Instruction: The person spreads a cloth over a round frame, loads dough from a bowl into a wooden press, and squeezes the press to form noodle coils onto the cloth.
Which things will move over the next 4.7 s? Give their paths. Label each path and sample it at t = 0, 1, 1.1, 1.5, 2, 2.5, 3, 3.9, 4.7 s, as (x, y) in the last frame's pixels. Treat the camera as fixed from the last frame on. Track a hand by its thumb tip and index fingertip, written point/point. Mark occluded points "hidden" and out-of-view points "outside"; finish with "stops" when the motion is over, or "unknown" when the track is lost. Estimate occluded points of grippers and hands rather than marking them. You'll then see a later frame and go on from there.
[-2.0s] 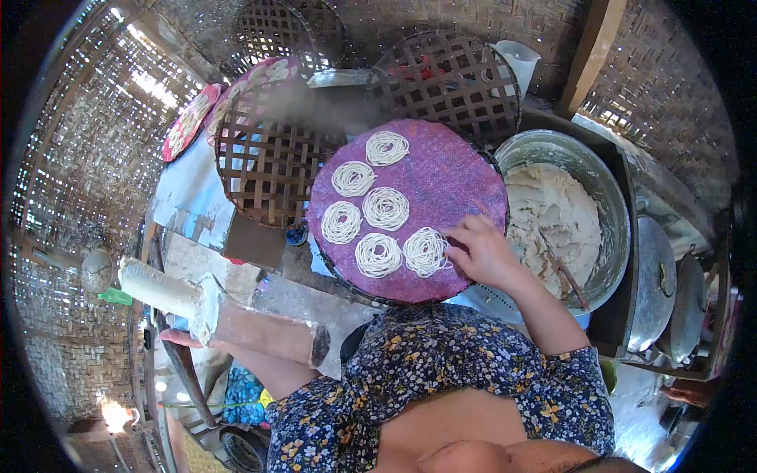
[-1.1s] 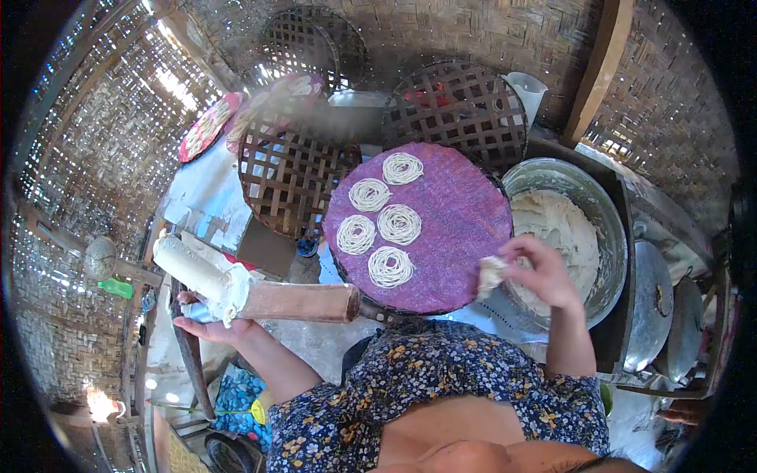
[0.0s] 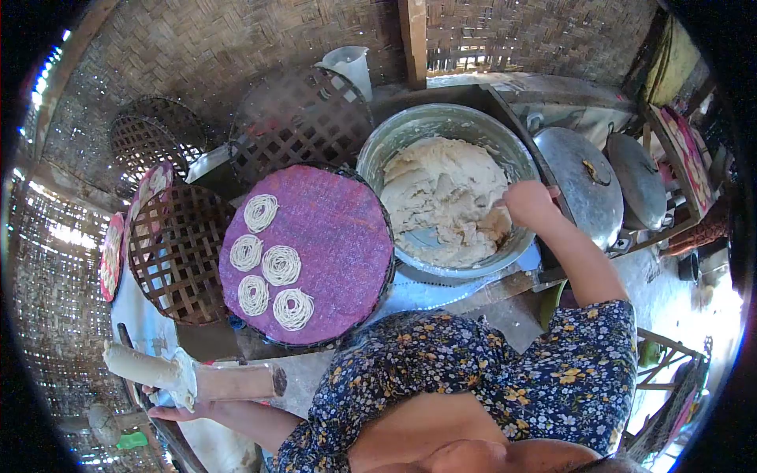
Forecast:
wooden press plunger: (189, 378) (217, 386) (218, 386) (223, 389) (228, 380) (224, 383) (226, 383) (221, 388) (298, 322)
press barrel with dark handles: (161, 402) (161, 405) (161, 403) (165, 405) (166, 394) (164, 396) (164, 395) (159, 401) (178, 352)
wooden-handled dough spatula: (502, 206) (499, 216) (501, 214) (503, 233) (497, 232) (495, 224) (503, 228) (493, 251) (484, 235)
left hand: (152, 414)/(145, 392) (154, 421)/(147, 394) (156, 418)/(148, 391) (155, 420)/(150, 393) (154, 408)/(153, 384) (155, 408)/(150, 382) (157, 407)/(151, 380) (154, 417)/(146, 389) (187, 346)/(176, 311)
right hand: (515, 210)/(514, 210) (517, 218)/(515, 215) (518, 217)/(516, 214) (524, 227)/(515, 227) (513, 227)/(514, 225) (507, 223)/(502, 218) (524, 229)/(517, 226) (505, 249)/(513, 246) (523, 241)/(513, 229)

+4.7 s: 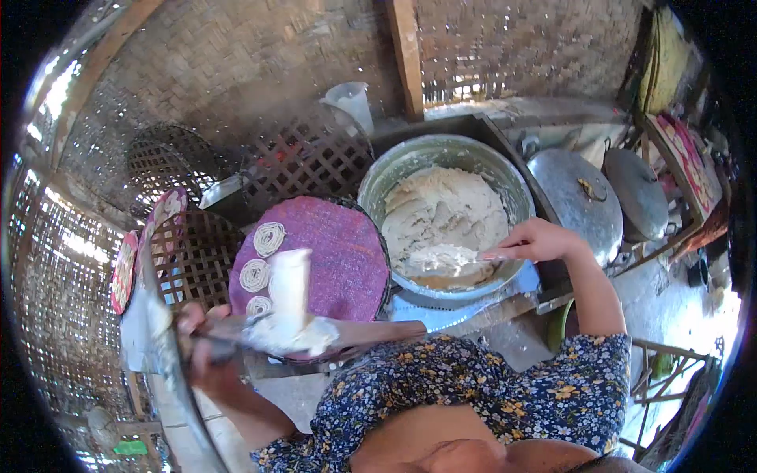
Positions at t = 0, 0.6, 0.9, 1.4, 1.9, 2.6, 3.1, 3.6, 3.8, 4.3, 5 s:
wooden press plunger: (296, 331) (419, 271) (423, 267) (413, 262) (410, 274) (413, 253) (414, 254) (401, 257) (394, 252) (373, 234) (408, 176)
press barrel with dark handles: (187, 349) (396, 226) (405, 212) (390, 203) (408, 202) (375, 179) (380, 177) (337, 174) (280, 185) (259, 189) (371, 227)
wooden-handled dough spatula: (468, 257) (488, 202) (457, 203) (504, 152) (456, 194) (437, 225) (445, 232) (480, 187) (461, 214) (440, 241) (453, 224)
left hand: (196, 345)/(189, 315) (406, 232)/(393, 205) (413, 222)/(401, 201) (397, 210)/(386, 200) (414, 205)/(401, 195) (388, 189)/(393, 181) (389, 184)/(396, 181) (363, 180)/(366, 167) (309, 196)/(312, 175) (277, 201)/(283, 178) (316, 188)/(360, 170)
right hand: (508, 260)/(500, 250) (535, 204)/(510, 186) (484, 193)/(476, 176) (548, 153)/(559, 131) (473, 199)/(486, 179) (465, 231)/(476, 221) (471, 246)/(479, 234) (500, 210)/(499, 202) (475, 224)/(472, 213) (468, 257)/(465, 248) (471, 250)/(472, 249)

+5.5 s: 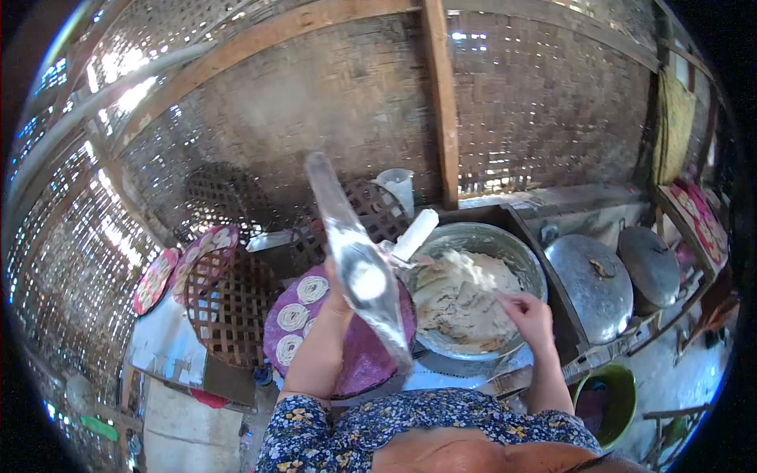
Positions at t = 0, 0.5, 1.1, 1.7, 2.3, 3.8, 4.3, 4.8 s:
wooden press plunger: (403, 248) (366, 343) (382, 329) (345, 316) (330, 310) (309, 333) (365, 320) (374, 304)
press barrel with dark handles: (365, 277) (253, 299) (319, 328) (339, 324) (319, 349) (282, 342) (329, 324) (343, 308)
wooden-handled dough spatula: (485, 283) (494, 324) stops
left hand: (345, 252)/(367, 241) (289, 323)/(285, 297) (342, 345)/(334, 327) (361, 356)/(349, 315) (235, 298)/(244, 245) (196, 300)/(218, 315) (295, 278)/(335, 280) (357, 318)/(370, 318)
right hand: (504, 303)/(510, 304) (421, 307)/(353, 353) (373, 365)/(394, 315) (360, 364)/(346, 306) (409, 330)/(394, 347) (399, 370)/(386, 334) (430, 362)/(420, 330) (422, 346)/(412, 315)

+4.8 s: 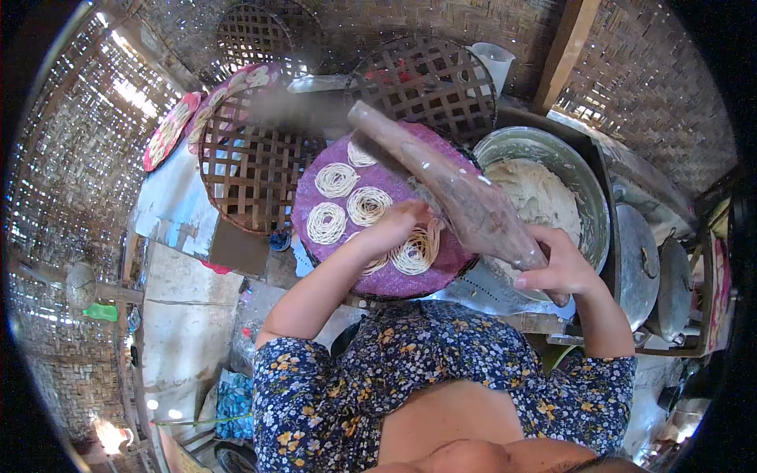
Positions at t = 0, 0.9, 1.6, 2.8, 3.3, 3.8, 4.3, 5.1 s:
wooden press plunger: (471, 203) (432, 156) (413, 162) (456, 164) (476, 147) (492, 146) (581, 132) (625, 279)
press barrel with dark handles: (426, 195) (419, 185) (386, 179) (411, 158) (427, 126) (447, 123) (521, 179) (522, 227)
left hand: (430, 207)/(439, 209) (291, 87)/(338, 58) (252, 98)/(290, 63) (434, 154)/(443, 156) (428, 161)/(432, 164) (382, 172)/(378, 128) (512, 174)/(505, 158) (495, 245)/(499, 228)
right hand: (519, 285)/(510, 235) (482, 177)/(480, 215) (473, 199)/(469, 200) (507, 212)/(507, 210) (517, 198)/(516, 191) (530, 202)/(526, 195) (564, 143)/(601, 86) (649, 227)/(665, 201)

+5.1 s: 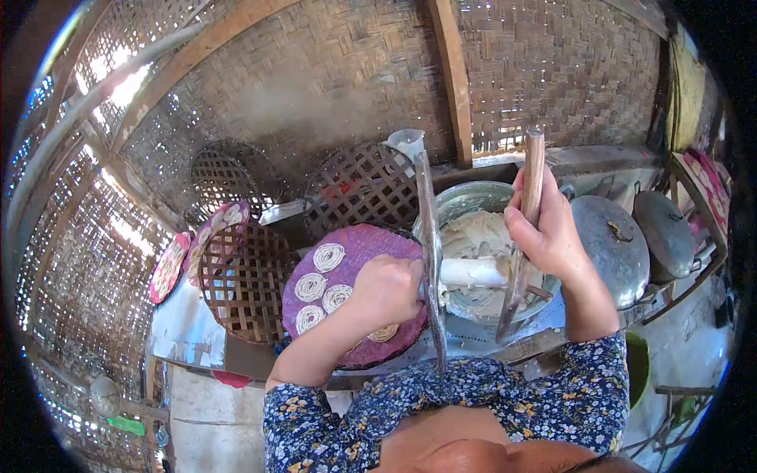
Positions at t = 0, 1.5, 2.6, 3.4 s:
wooden press plunger: (515, 263) (342, 308) (444, 299) (433, 293)
press barrel with dark handles: (431, 270) (261, 330) (420, 269) (398, 249)
wooden-handled dough spatula: (535, 290) (515, 265) (502, 241) (489, 217)
left hand: (415, 291)/(411, 277) (251, 332)/(256, 309) (429, 281)/(423, 253) (408, 253)/(404, 239)
right hand: (511, 211)/(520, 181) (528, 264)/(525, 260) (540, 253)/(522, 236) (544, 220)/(541, 198)

